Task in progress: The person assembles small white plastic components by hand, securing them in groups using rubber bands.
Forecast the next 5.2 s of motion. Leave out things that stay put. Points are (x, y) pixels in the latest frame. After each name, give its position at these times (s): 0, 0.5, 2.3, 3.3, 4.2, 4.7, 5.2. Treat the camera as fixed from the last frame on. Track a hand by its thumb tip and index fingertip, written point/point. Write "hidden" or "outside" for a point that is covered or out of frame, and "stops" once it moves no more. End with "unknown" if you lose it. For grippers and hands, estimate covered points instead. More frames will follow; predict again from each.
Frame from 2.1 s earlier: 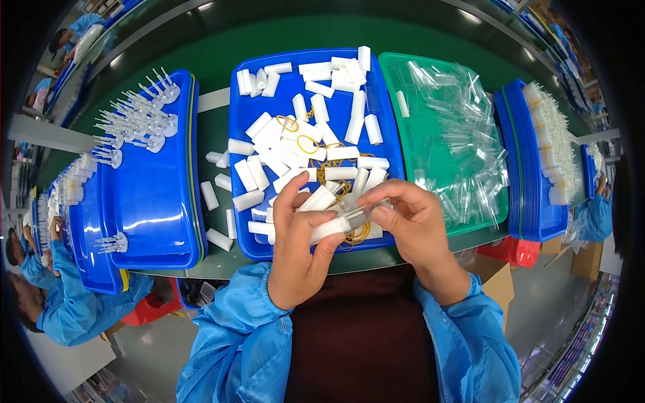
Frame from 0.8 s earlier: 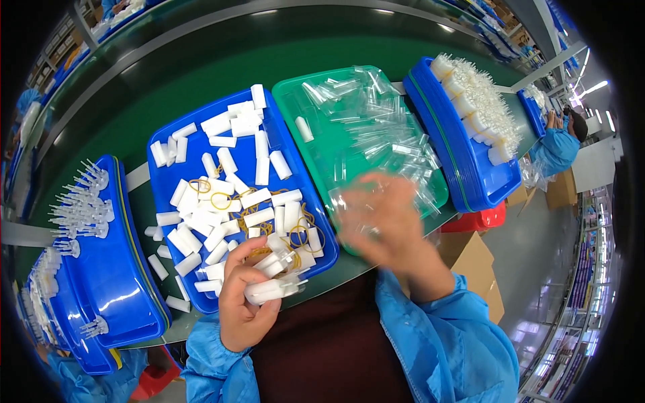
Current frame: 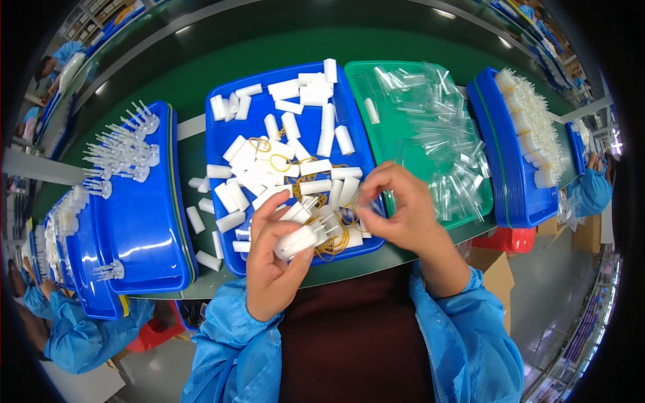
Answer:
white wedge assembly on pronged base: (300, 232) (301, 231) (304, 236) (318, 242) (316, 249) (311, 236) (312, 232)
clear plastic sleeve: (361, 201) (344, 209) (336, 225) hidden hidden hidden hidden
clear plastic sleeve: hidden hidden hidden hidden hidden (399, 205) (359, 211)
left hand: (312, 250)/(305, 231) (314, 250)/(309, 230) (323, 259)/(299, 216) (323, 261)/(308, 228) (315, 262)/(314, 244) (316, 249)/(316, 226) (319, 249)/(318, 226)
right hand: (360, 211)/(362, 192) (349, 216)/(345, 169) (343, 228)/(339, 214) (338, 263)/(337, 254) (421, 151)/(419, 137) (385, 208)/(377, 194) (349, 225)/(346, 179)

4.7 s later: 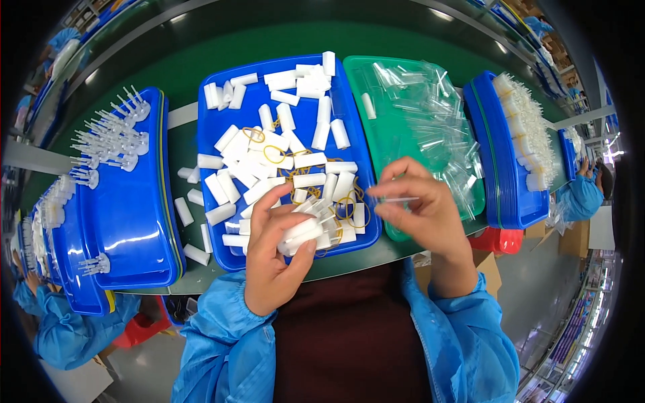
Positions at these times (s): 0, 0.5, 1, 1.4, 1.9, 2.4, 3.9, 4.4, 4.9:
white wedge assembly on pronged base: (305, 230) (307, 226) (304, 227) (303, 225) (308, 226) (310, 228) (304, 278) (295, 257) (272, 268)
clear plastic sleeve: (396, 200) (357, 205) (342, 214) (341, 221) (342, 224) (345, 224) hidden hidden hidden
yellow rubber band: hidden hidden hidden hidden hidden hidden hidden (326, 210) (326, 253)
left hand: (310, 243)/(312, 219) (314, 243)/(313, 219) (316, 237)/(311, 220) (314, 238)/(312, 226) (323, 242)/(316, 225) (321, 245)/(313, 223) (323, 307)/(325, 269) (323, 279)/(314, 242) (297, 300)/(297, 260)
right hand: (382, 203)/(374, 188) (347, 219)/(345, 172) (345, 222)/(335, 199) (344, 230)/(339, 208) (346, 230)/(343, 205) (350, 224)/(346, 206) (351, 216)/(344, 203) (341, 216)/(340, 210) (339, 235)/(348, 245)

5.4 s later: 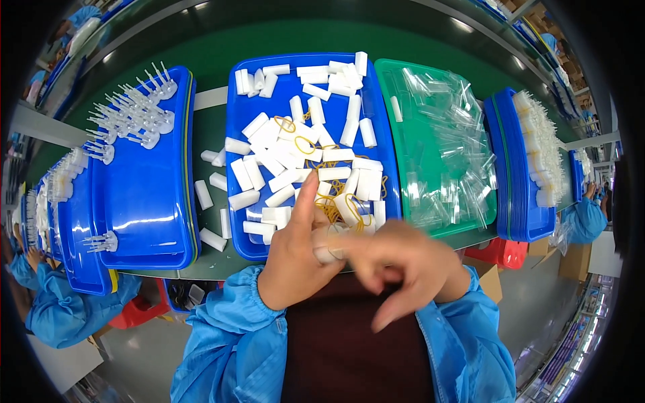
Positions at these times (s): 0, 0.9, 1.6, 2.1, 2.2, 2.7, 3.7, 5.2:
white wedge assembly on pronged base: (329, 245) (305, 256) (343, 241) (337, 231) (339, 233) (347, 220) (359, 217) (357, 214)
yellow rubber band: (359, 249) (366, 255) (350, 241) (339, 232) (341, 233) (346, 224) (359, 216) (357, 214)
left hand: (347, 252)/(309, 175) (335, 240)/(230, 215) (346, 239)/(329, 211) (318, 221)/(318, 170) (321, 215)/(323, 171) (341, 226)/(320, 171) (347, 231)/(332, 180) (352, 229)/(335, 181)
right hand: (389, 312)/(330, 253) (392, 274)/(341, 210) (338, 254)/(340, 220) (343, 277)/(347, 187) (337, 268)/(336, 194) (345, 241)/(346, 192) (343, 241)/(355, 189) (349, 247)/(365, 189)

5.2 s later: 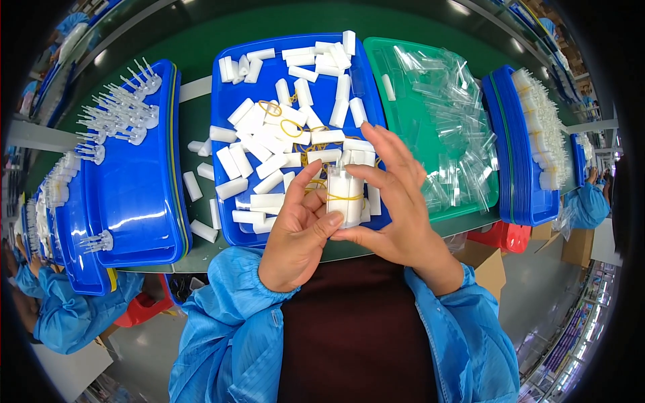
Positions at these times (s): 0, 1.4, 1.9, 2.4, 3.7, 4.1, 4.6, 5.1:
white wedge assembly on pronged base: (345, 197) (351, 198) (356, 197) (356, 197) (374, 206) (379, 216) (364, 203) (363, 205)
yellow rubber band: (345, 197) (349, 201) (355, 201) (355, 201) (372, 203) (375, 213) (360, 202) (360, 206)
left hand: (340, 214)/(321, 165) (332, 213)/(310, 159) (335, 213)/(318, 163) (343, 219)/(320, 165) (350, 237)/(294, 186) (342, 224)/(333, 170) (344, 218)/(331, 167) (338, 215)/(332, 170)
right hand: (338, 233)/(350, 171) (346, 233)/(364, 164) (347, 229)/(362, 164) (348, 227)/(367, 168) (386, 217)/(384, 174) (389, 209)/(386, 173) (349, 235)/(369, 174) (347, 233)/(374, 177)

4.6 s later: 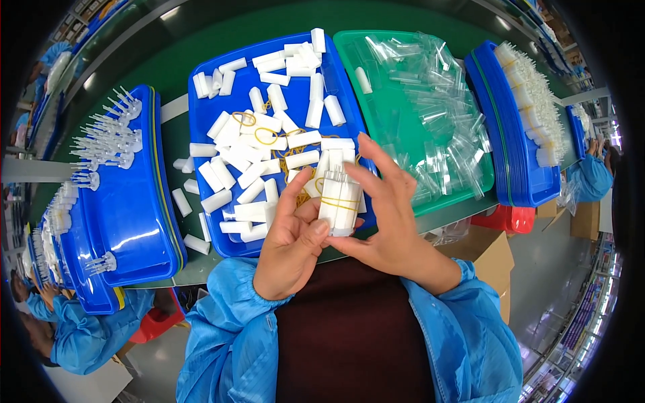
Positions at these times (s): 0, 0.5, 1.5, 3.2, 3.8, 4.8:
white wedge assembly on pronged base: (340, 204) (340, 206) (379, 220) (543, 146) stops
yellow rubber band: (340, 203) (341, 206) (360, 221) hidden hidden hidden
white pronged plastic base: (104, 263) (104, 263) hidden (103, 262) (210, 228) (248, 219)
left hand: (324, 220)/(310, 170) (318, 217)/(312, 172) (322, 263)/(284, 201) (108, 265)/(98, 258) (242, 243)/(218, 227) (276, 235)/(264, 224)
right hand: (333, 236)/(343, 173) (331, 234)/(348, 176) (383, 243)/(382, 192) (346, 177)/(342, 160) (320, 171)/(310, 151) (328, 166)/(331, 156)

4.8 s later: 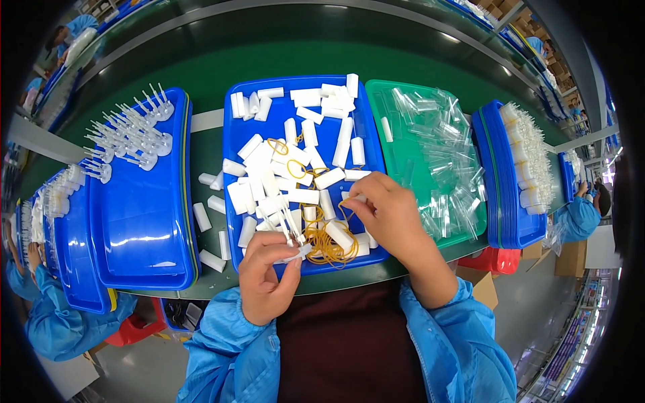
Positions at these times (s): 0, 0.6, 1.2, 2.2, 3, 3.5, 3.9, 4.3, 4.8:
white pronged plastic base: (294, 245) (311, 236) (305, 232) (295, 228) (329, 256) (334, 260) (331, 260) (330, 257) (269, 264)
white wedge piece: (355, 197) (357, 200) (341, 237) (332, 234) (377, 195) (371, 209) (361, 225) (345, 244) (282, 247)
left hand: (298, 262)/(293, 250) (311, 259)/(336, 249) (333, 261)/(329, 244) (318, 249)/(313, 236) (325, 272)/(330, 260) (326, 277)/(328, 264) (324, 275)/(327, 260) (324, 270)/(324, 251) (272, 277)/(259, 263)
right hand: (350, 204)/(356, 195) (362, 200)/(361, 188) (352, 226)/(358, 215) (333, 238)/(338, 219) (382, 194)/(390, 174) (377, 207)/(380, 187) (371, 221)/(370, 202) (358, 239)/(354, 227) (333, 203)/(327, 194)

